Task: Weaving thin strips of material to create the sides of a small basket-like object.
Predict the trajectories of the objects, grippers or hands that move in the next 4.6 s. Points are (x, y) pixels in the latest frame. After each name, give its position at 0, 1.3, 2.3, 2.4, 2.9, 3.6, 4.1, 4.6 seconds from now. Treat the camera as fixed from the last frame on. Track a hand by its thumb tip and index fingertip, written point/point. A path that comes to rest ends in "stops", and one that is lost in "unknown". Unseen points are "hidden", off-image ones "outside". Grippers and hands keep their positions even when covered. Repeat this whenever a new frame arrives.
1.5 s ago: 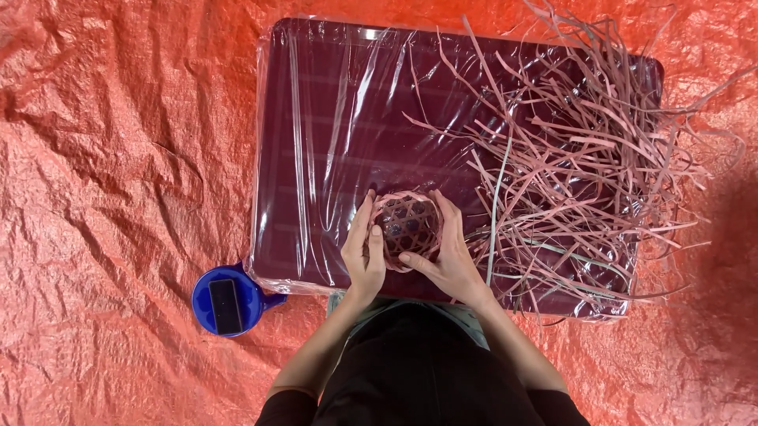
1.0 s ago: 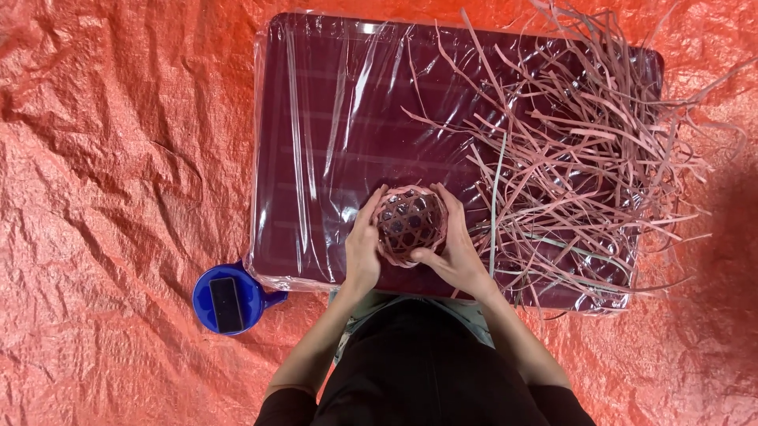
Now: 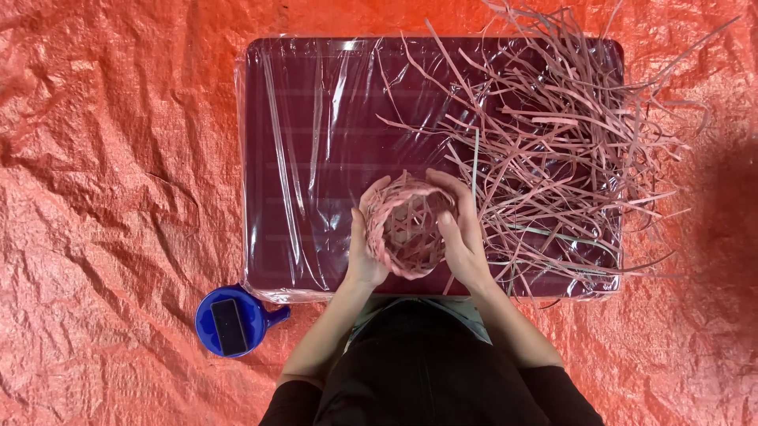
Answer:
small pink woven basket: (410, 226) (446, 223) (459, 224) (460, 225) (464, 229) (459, 249) (448, 241) (442, 228)
left hand: (350, 209)/(386, 177) (410, 249)/(407, 244) (404, 255)/(423, 251) (394, 254)/(422, 251) (405, 272)/(414, 273) (414, 298)/(403, 304) (414, 284)/(408, 289) (411, 262)/(416, 268)

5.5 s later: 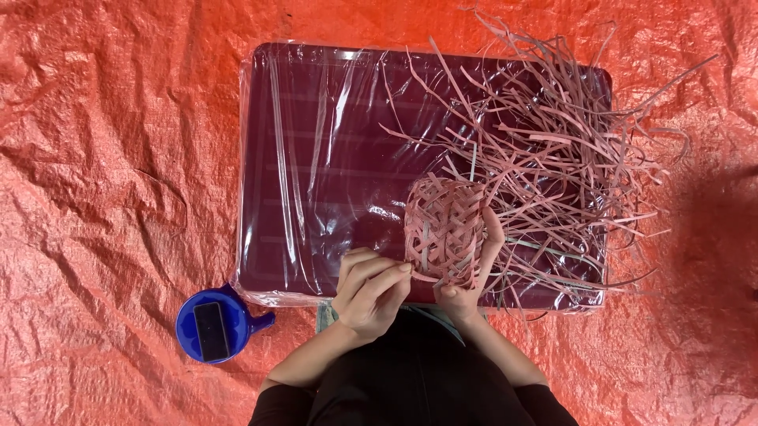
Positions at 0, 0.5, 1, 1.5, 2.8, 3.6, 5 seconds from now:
small pink woven basket: (444, 232) (440, 234) (446, 228) (424, 246) (426, 260) (430, 263) (307, 133)
left hand: (408, 265)/(410, 268) (405, 265)/(409, 270) (405, 267)/(403, 245) (388, 275)/(387, 190) (361, 227)/(410, 188) (362, 272)/(410, 222) (338, 176)/(273, 123)
right hand: (445, 291)/(496, 210) (447, 299)/(500, 216) (457, 287)/(505, 216) (434, 307)/(485, 211) (400, 312)/(487, 222) (414, 309)/(481, 243) (453, 241)/(453, 223)

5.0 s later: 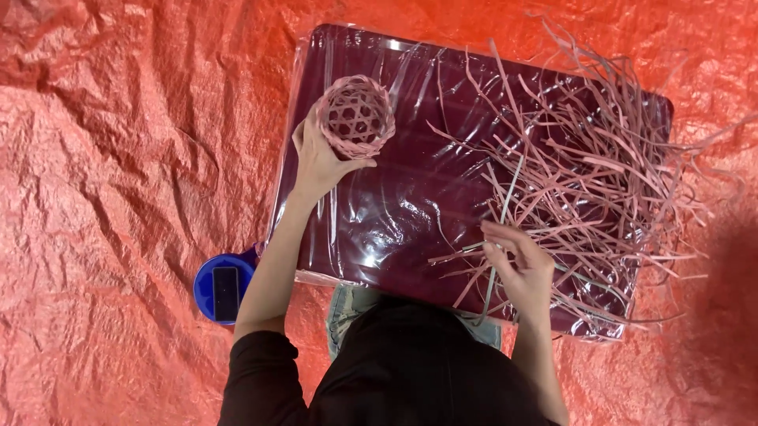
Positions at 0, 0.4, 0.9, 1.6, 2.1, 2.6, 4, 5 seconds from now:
pale green strip: (499, 231) (499, 231) (499, 231) (512, 228) (579, 212) (615, 198) (527, 251) (527, 251)
long pink strip: hidden hidden hidden hidden hidden hidden outside (460, 251)
left hand: (378, 163)/(324, 101) (376, 161)/(321, 107) (384, 165)/(307, 111) (477, 283)/(481, 244) (447, 228)/(458, 220) (422, 224)/(431, 223) (502, 287)/(500, 265) (477, 260)/(495, 231)
right hand: (485, 246)/(488, 229) (518, 231)/(516, 224) (517, 239)/(524, 238) (505, 245)/(510, 248) (565, 235)/(569, 234) (591, 223)/(594, 223) (681, 292)/(687, 304) (505, 268)/(501, 266)

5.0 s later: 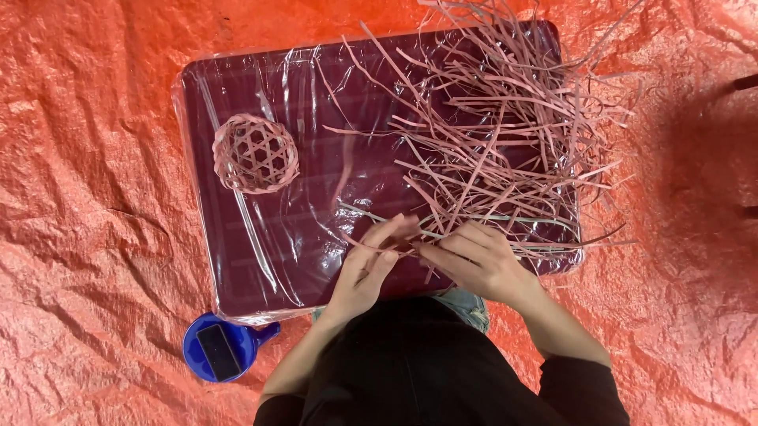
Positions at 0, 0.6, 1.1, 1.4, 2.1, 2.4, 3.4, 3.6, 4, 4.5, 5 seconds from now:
long pink strip: (379, 250) (353, 248) (343, 255) (352, 243) (354, 208) (379, 242) (360, 181) (344, 238) (326, 237) (329, 229) (352, 235)
left hand: (397, 253)/(407, 218) (331, 248)/(325, 203) (318, 248)/(306, 196) (340, 243)/(347, 202) (337, 211)/(335, 181) (350, 257)/(328, 193) (300, 202)/(279, 186) (300, 236)/(331, 207) (310, 223)/(294, 198) (315, 217)/(303, 220) (335, 227)/(338, 226)
right hand: (425, 252)/(422, 250) (411, 260)/(408, 262) (409, 264)/(405, 265) (406, 277)/(402, 276) (405, 227)/(404, 227) (413, 262)/(403, 269) (398, 229)/(389, 229) (379, 262)/(373, 266) (383, 262)/(382, 274) (392, 262)/(384, 268) (395, 257)/(390, 256)

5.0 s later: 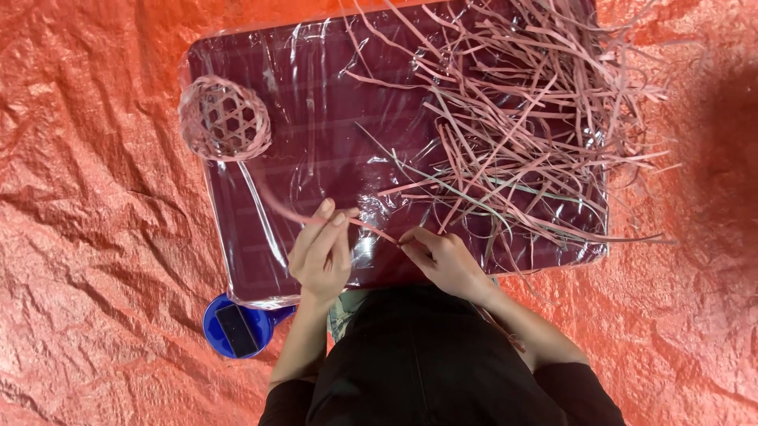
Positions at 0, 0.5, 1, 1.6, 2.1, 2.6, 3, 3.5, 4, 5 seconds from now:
pile of loose pink strips: (528, 111) (528, 111) (528, 111) (528, 111) (528, 111) (538, 102) (551, 100) (526, 108) (541, 106) (536, 105)
pale green strip: (445, 186) (445, 186) (445, 186) (445, 186) (445, 186) (445, 186) (430, 201) hidden hidden hidden
long pink strip: (362, 225) (369, 200) (369, 197) (384, 205) (375, 187) (364, 190) (377, 189) (392, 188) (407, 186) (374, 277)
left hand: (344, 218)/(347, 217) (342, 193)/(332, 171) (347, 193)/(315, 170) (343, 212)/(331, 193) (328, 219)/(324, 191) (319, 227)/(321, 205) (467, 263)/(474, 227) (439, 133)/(466, 101) (366, 224)/(392, 209) (337, 241)/(357, 218)
right hand: (407, 247)/(402, 245) (420, 235)/(418, 234) (423, 229)/(423, 228) (465, 207)/(461, 193) (584, 64)/(627, 20) (573, 75)/(579, 33) (569, 67)/(591, 48) (521, 156)/(525, 132) (498, 153)/(519, 90) (453, 213)/(459, 182)

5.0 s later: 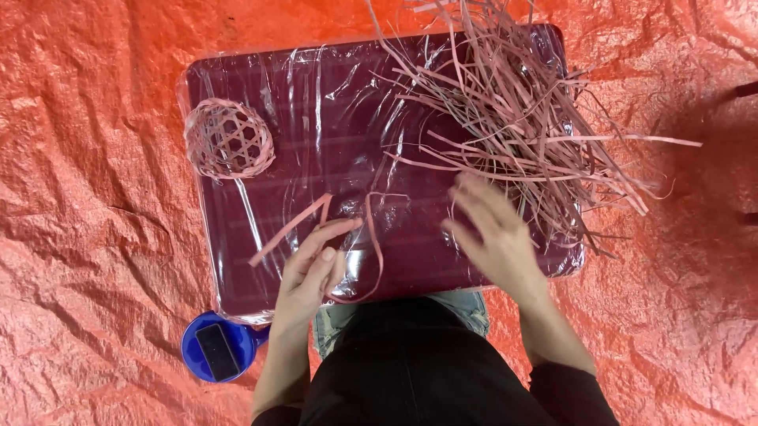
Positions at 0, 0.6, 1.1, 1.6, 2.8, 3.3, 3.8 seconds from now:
long pink strip: (367, 284) (381, 256) (391, 236) (378, 225) (379, 214) stops
left hand: (331, 250)/(351, 228) (364, 262)/(349, 229) (372, 238)/(338, 249) (337, 222)/(306, 247) (329, 233)/(320, 227) (357, 247)/(356, 243) (362, 246)/(366, 246)
right hand: (441, 224)/(447, 195) (458, 268)/(449, 270) (448, 247)/(454, 262) (444, 253)/(437, 251) (497, 113)/(497, 110) (460, 108)/(467, 110) (449, 112)/(445, 118)

